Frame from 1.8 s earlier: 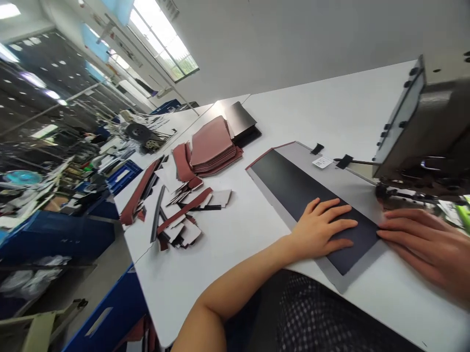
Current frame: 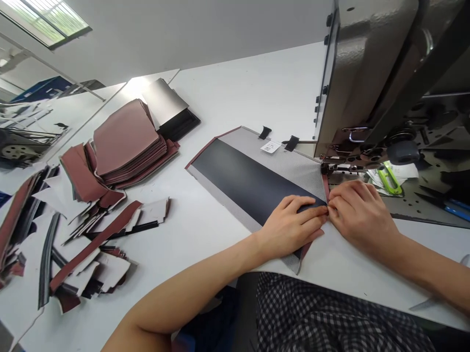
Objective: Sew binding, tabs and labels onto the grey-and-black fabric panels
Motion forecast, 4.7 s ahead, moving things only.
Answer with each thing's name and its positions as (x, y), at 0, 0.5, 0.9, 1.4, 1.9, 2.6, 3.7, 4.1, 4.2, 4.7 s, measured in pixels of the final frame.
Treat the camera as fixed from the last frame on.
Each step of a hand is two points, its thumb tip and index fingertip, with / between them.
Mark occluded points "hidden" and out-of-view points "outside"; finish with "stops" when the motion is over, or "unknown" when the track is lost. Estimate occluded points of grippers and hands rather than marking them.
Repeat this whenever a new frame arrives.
grey-and-black panel with maroon back: (261, 188) (261, 187) (261, 174) (263, 174) (261, 174) (262, 158) (254, 183) stops
left hand: (324, 233)/(323, 219) (321, 233)/(322, 222) (317, 215)/(318, 207) (315, 214)/(316, 209) (315, 213)/(318, 207) (316, 186)/(318, 182) (308, 190)/(327, 190) (314, 202)/(327, 213) (315, 203)/(325, 215) (296, 209)/(321, 216)
right hand: (332, 204)/(330, 210) (347, 216)/(329, 211) (341, 204)/(324, 196) (345, 199)/(328, 195) (342, 202)/(323, 198) (340, 189)/(324, 182) (344, 192)/(327, 185) (349, 212)/(333, 213) (349, 212)/(331, 211) (346, 214)/(326, 209)

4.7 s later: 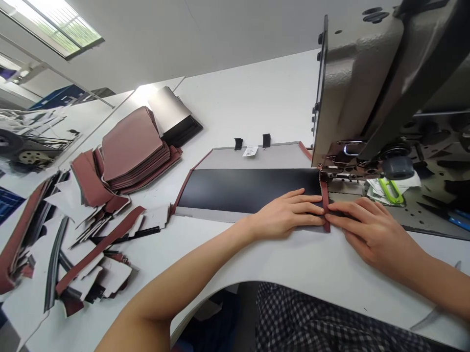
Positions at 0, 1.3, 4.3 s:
grey-and-black panel with maroon back: (253, 188) (258, 152) (265, 240)
left hand: (296, 218)/(321, 225) (298, 170)/(317, 176) unknown
right hand: (347, 224)/(326, 219) (339, 205)/(320, 192) (216, 323)/(229, 307)

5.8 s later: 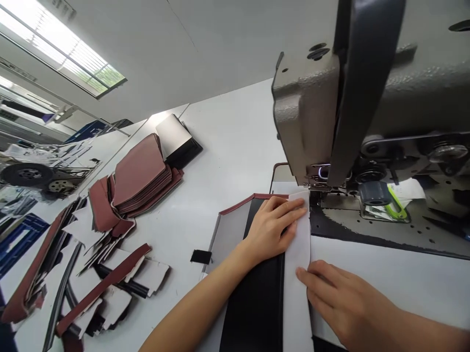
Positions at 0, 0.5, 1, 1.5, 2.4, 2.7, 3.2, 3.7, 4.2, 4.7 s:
grey-and-black panel with maroon back: (253, 293) (258, 291) (258, 292) (258, 294) (260, 290) (260, 290) (259, 295) (260, 287) (261, 265) (262, 268)
light grey strip with black zipper: (296, 288) (296, 290) (296, 291) (297, 292) (304, 296) (305, 295) (304, 303) (304, 297) (303, 278) (301, 281)
left hand: (294, 221)/(309, 214) (296, 219)/(307, 213) (296, 218)/(307, 211) (296, 219)/(309, 209) (304, 212)/(315, 203) (305, 212)/(317, 205) (305, 212)/(316, 207) (307, 221)/(317, 216) (306, 196)/(313, 192) (304, 273)/(311, 247)
right hand: (318, 293)/(302, 291) (315, 294)/(303, 290) (313, 293)/(306, 294) (308, 307)/(299, 291) (327, 287)/(310, 281) (331, 287)/(311, 282) (327, 288)/(312, 285) (326, 278)/(314, 276) (330, 235)/(313, 240) (331, 350)/(307, 334)

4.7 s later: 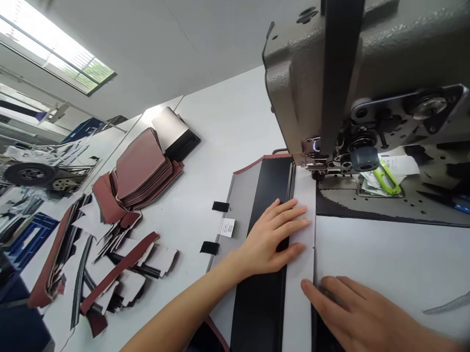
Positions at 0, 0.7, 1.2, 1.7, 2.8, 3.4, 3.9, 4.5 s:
grey-and-black panel with maroon back: (263, 244) (263, 245) (263, 237) (267, 210) (271, 195) (271, 181) (272, 157) (271, 165)
light grey strip with black zipper: (300, 254) (302, 254) (304, 244) (303, 217) (308, 200) (307, 189) stops
left hand: (301, 247)/(309, 225) (300, 238)/(310, 227) (300, 232)/(311, 223) (302, 198)/(311, 193) (296, 238)/(310, 227) (297, 223)/(312, 214) (294, 189)/(308, 186) (300, 222)/(305, 221)
right hand: (326, 308)/(305, 298) (336, 304)/(312, 296) (338, 290)/(314, 285) (340, 244)/(315, 244) (333, 299)/(320, 297) (338, 275)/(320, 273) (328, 231)/(316, 233) (329, 233)/(318, 233)

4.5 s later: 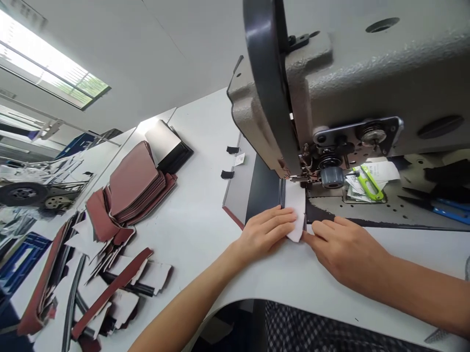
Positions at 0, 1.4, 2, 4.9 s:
grey-and-black panel with maroon back: (261, 176) (260, 156) (261, 147) hidden
blue-handled thread snips: (435, 207) (435, 207) (435, 207) (230, 284)
left hand: (290, 232)/(295, 230) (288, 207)/(300, 209) (289, 203)/(299, 202) unknown
right hand: (319, 241)/(309, 242) (323, 207)/(313, 211) (320, 208)/(305, 204) unknown

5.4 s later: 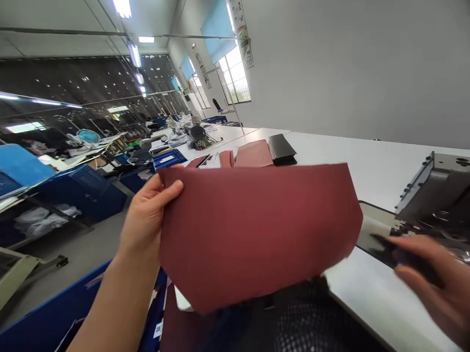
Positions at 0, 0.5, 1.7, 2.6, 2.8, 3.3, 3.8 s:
grey-and-black panel with maroon back: (257, 230) (281, 271) (296, 276) (297, 276) (297, 275) (295, 280) (304, 272)
blue-handled thread snips: (402, 256) (335, 335) (425, 307) (405, 285) (417, 279) (407, 298) (409, 301)
left hand: (188, 181)/(184, 169) (345, 241)/(339, 224) (375, 267)/(374, 274) (372, 260)/(366, 263) (368, 256)/(366, 260) (369, 268)/(362, 269) (358, 243)/(357, 251)
right hand: (392, 265)/(385, 244) (342, 328)/(328, 327) (411, 287)/(412, 289) (387, 267)/(394, 285) (401, 264)/(404, 278) (399, 278)/(402, 282) (404, 281)/(404, 282)

